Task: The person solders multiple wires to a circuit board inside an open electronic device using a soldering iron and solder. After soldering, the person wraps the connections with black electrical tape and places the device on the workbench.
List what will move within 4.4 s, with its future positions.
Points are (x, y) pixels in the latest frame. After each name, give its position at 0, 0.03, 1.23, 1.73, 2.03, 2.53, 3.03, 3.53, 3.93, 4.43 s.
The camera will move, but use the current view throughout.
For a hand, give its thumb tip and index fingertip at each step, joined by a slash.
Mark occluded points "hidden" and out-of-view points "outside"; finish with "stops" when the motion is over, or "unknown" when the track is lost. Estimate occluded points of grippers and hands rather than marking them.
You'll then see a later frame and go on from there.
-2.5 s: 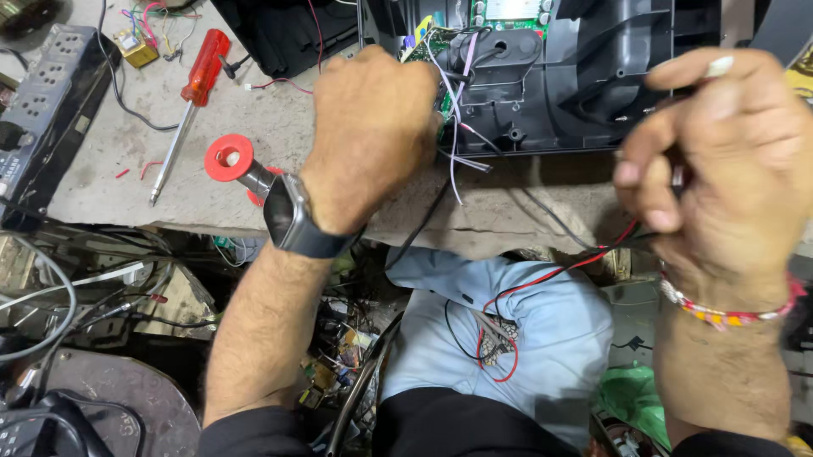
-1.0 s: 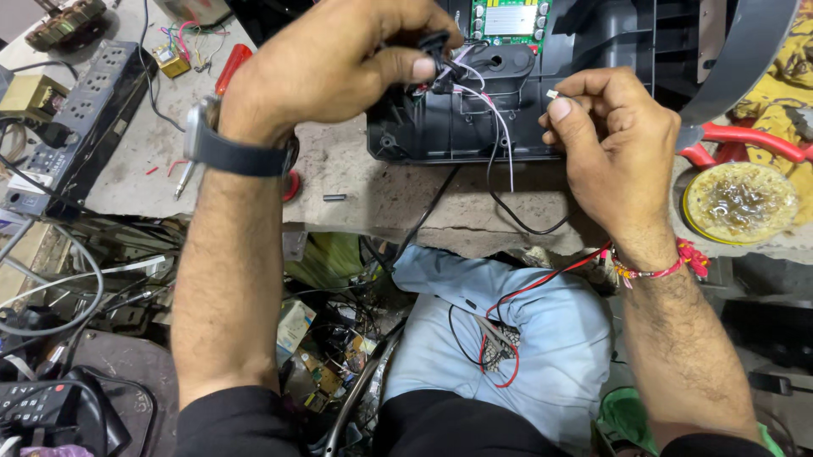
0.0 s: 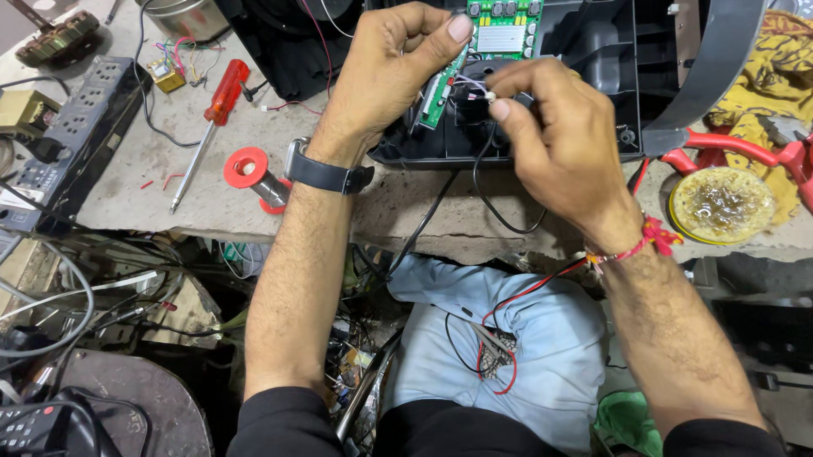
small circuit board with black faceplate: (441, 89) (441, 88) (429, 53) (440, 70) (457, 82) (458, 85) (465, 85) (467, 91) (464, 89) (467, 101)
black cable with white connector: (498, 216) (498, 215) (599, 30) (476, 74) (480, 82) (479, 95) (481, 100) (479, 105) (478, 102) (481, 109)
left hand: (470, 17)/(472, 30) (466, 20)/(468, 32) outside (435, 44)/outside (460, 90)/(453, 26) (466, 102)/(452, 48) (472, 115)/(458, 65) (472, 118)/(463, 72) (465, 115)/(458, 65) (468, 126)/(460, 75)
right hand: (501, 102)/(506, 98) (491, 105)/(499, 101) (574, 46)/(580, 23) (494, 75)/(502, 77) (497, 83)/(508, 81) (488, 98)/(505, 107) (492, 108)/(503, 119) (483, 111)/(497, 113) (480, 108)/(484, 89) (487, 109)/(485, 95)

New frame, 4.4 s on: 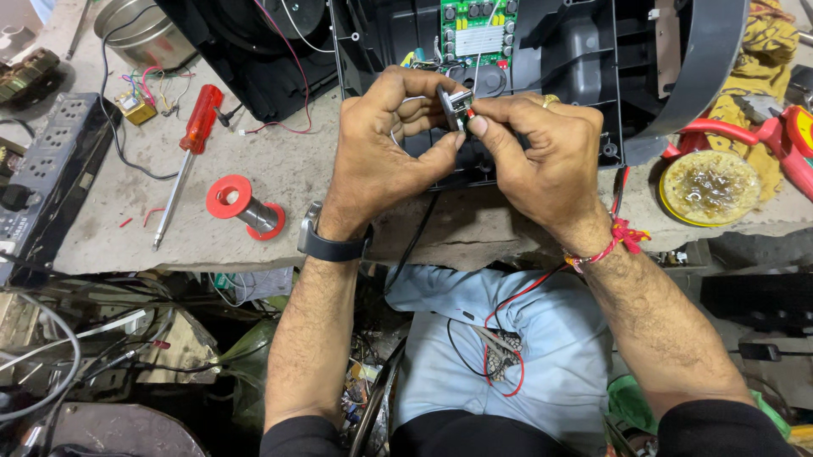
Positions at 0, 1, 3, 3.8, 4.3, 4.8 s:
small circuit board with black faceplate: (456, 109) (463, 122) hidden (482, 92) (477, 94) (455, 121)
black cable with white connector: (471, 116) (551, 122) hidden (551, 80) (536, 83) (529, 118)
left hand: (460, 134)/(448, 83) (459, 148)/(444, 90) (126, 394)/(103, 405) unknown
right hand: (477, 115)/(474, 102) (461, 153)/(487, 121) unknown

